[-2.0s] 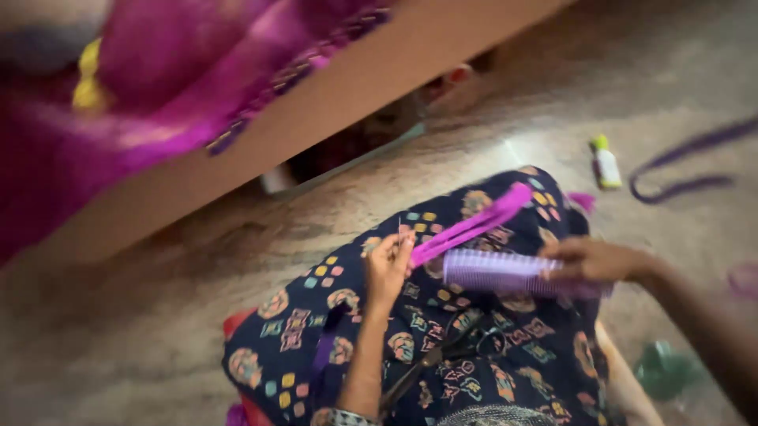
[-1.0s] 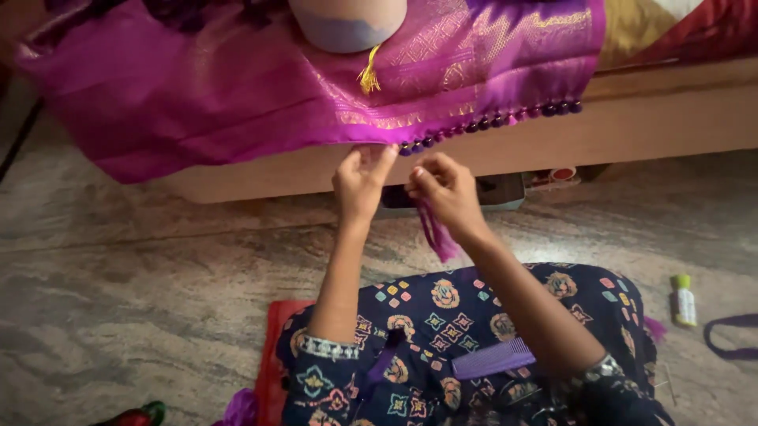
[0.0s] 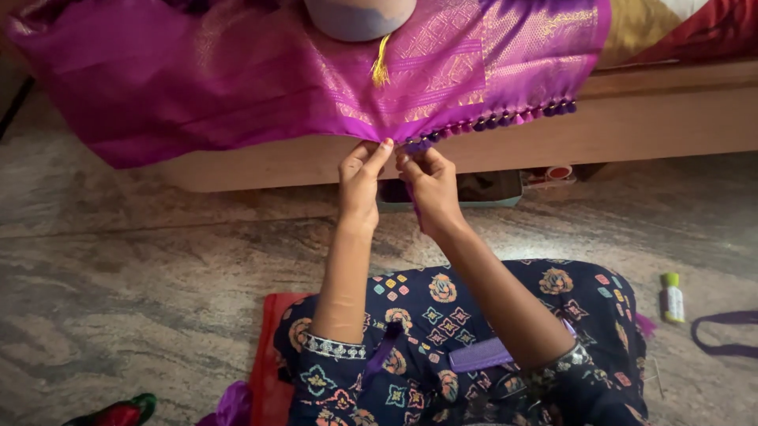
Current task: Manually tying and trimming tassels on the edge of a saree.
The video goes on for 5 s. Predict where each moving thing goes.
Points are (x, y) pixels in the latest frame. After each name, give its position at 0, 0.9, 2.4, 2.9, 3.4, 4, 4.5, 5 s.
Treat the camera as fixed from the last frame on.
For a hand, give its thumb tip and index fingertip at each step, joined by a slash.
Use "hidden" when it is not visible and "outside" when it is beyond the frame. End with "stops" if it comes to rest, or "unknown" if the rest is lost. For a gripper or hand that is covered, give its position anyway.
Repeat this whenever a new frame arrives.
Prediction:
magenta thread bundle with needle: (413, 201) (412, 185) (438, 83) (445, 64) (453, 71) (419, 216) (418, 204) (424, 207)
left hand: (388, 141)/(392, 146) (411, 149)/(412, 134) (412, 144)/(433, 136) (419, 145)/(436, 140) (421, 144)/(419, 133) (408, 151)/(397, 161) (409, 150)/(400, 164) (401, 135)/(412, 136)
right hand: (401, 157)/(398, 153) (420, 134)/(418, 128) unknown

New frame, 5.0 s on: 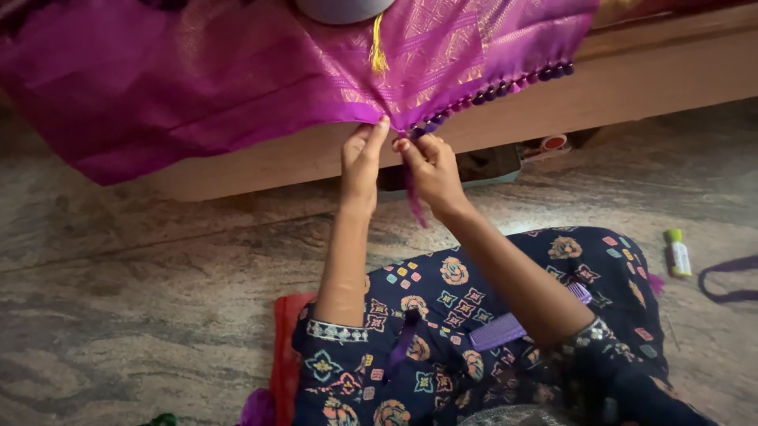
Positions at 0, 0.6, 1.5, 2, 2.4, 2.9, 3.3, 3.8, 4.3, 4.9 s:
magenta thread bundle with needle: (412, 193) (403, 182) (402, 157) (412, 169) (427, 184) (430, 183) (407, 201) (400, 202) (398, 174) (406, 194)
left hand: (381, 122)/(392, 123) (393, 143)/(410, 150) (402, 152)/(394, 142) (371, 132)/(394, 136) (391, 143)/(389, 135) (387, 144)/(386, 142) (389, 149)/(400, 151) (392, 154)/(399, 151) (389, 138)/(395, 145) (380, 147)/(389, 146)
right hand: (401, 143)/(400, 149) (415, 154)/(403, 158) (397, 134)/(392, 140) (420, 146)/(395, 164) (423, 149)/(403, 165) (426, 158)/(414, 168) (400, 181)/(395, 195) (390, 140)/(387, 148) (395, 154)/(391, 161) (393, 150)/(386, 158)

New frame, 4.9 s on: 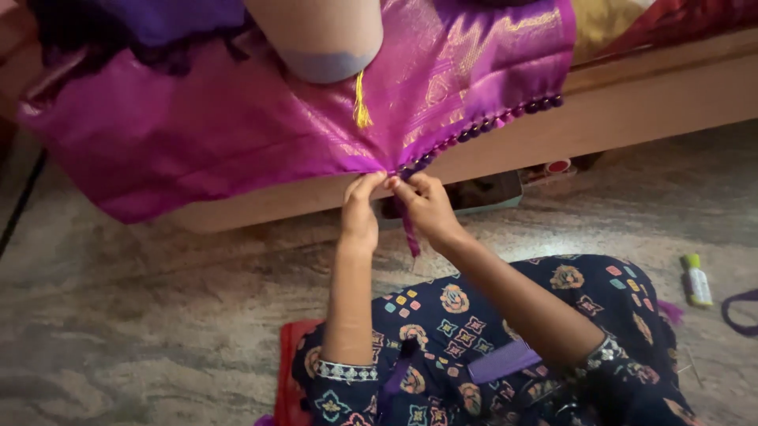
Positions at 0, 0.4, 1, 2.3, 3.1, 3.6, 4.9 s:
purple plastic comb: (509, 360) (509, 360) (453, 253) (475, 185) (486, 210) (494, 205) (469, 374)
magenta thread bundle with needle: (407, 222) (397, 195) (404, 211) (401, 216) (398, 212) (407, 224) (399, 231)
left hand: (379, 177)/(389, 174) (387, 169)/(392, 171) (385, 172)/(394, 171) (385, 170)/(390, 172) (389, 176)/(397, 180) (394, 179)/(402, 181) (399, 202)/(402, 198)
right hand: (392, 180)/(386, 187) (445, 246)/(446, 236) (463, 259)/(442, 237) (447, 185)/(426, 182) (440, 184)/(423, 184) (442, 176)/(433, 178) (396, 183)/(396, 196)

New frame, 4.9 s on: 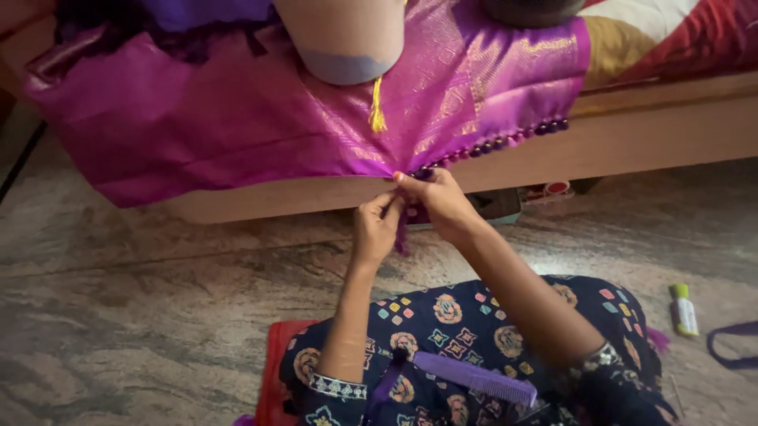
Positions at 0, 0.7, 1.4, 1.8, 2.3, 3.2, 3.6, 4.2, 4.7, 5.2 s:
magenta thread bundle with needle: (402, 225) (393, 206) (398, 205) (399, 223) (395, 206) (390, 204) (389, 217) (385, 207) (389, 222) (386, 210)
thin gold thread: hidden hidden hidden hidden hidden hidden (369, 134) (375, 131) (368, 136) (385, 128)
left hand: (403, 196)/(406, 193) (392, 176)/(399, 185) (389, 187)/(391, 173) (393, 175)/(400, 180) (393, 174)/(392, 173) (386, 175)/(385, 172) stops
right hand: (402, 177)/(400, 190) (393, 189)/(383, 198) (392, 177)/(384, 188) (396, 187)/(385, 192) (429, 164)/(426, 159) (401, 153)/(400, 143) (386, 135)/(379, 142) (384, 142)/(373, 147) (386, 136)/(375, 142) (403, 159)/(398, 153)

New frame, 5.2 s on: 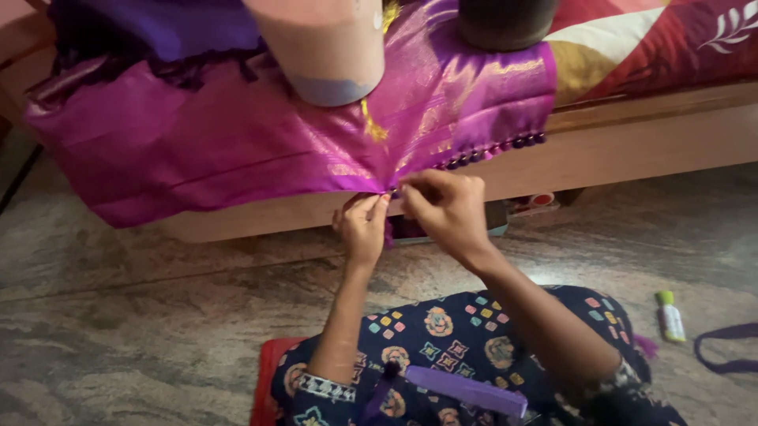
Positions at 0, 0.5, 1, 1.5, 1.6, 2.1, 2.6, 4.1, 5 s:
magenta thread bundle with needle: (388, 232) (389, 236) (392, 228) (392, 226) (391, 226) (392, 234) (389, 225) (402, 239) hidden
thin gold thread: (388, 154) (448, 200) (552, 282) outside outside outside hidden hidden hidden
left hand: (385, 196)/(383, 195) (381, 199)/(376, 195) (379, 192)/(374, 187) (380, 194)/(375, 191) (380, 195)/(374, 191) (379, 197)/(374, 193) (376, 196)/(372, 192) (391, 207)/(402, 203) (390, 215)/(386, 212)

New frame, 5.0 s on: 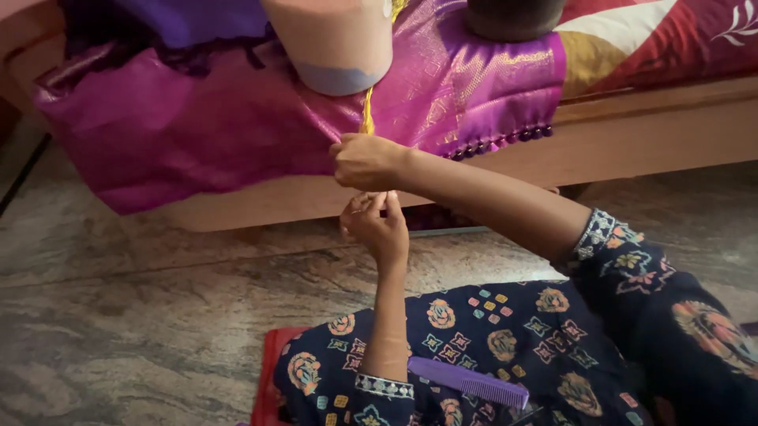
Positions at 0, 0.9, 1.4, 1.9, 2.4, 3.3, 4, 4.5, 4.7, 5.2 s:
right hand: (354, 181)/(361, 176) (405, 192)/(402, 186) (422, 186)/(412, 180) (375, 173)/(380, 174) (403, 189)/(399, 180) (358, 165)/(369, 165) (404, 192)/(399, 182) (411, 183)/(401, 175) (415, 183)/(409, 176) (405, 179)/(400, 179)

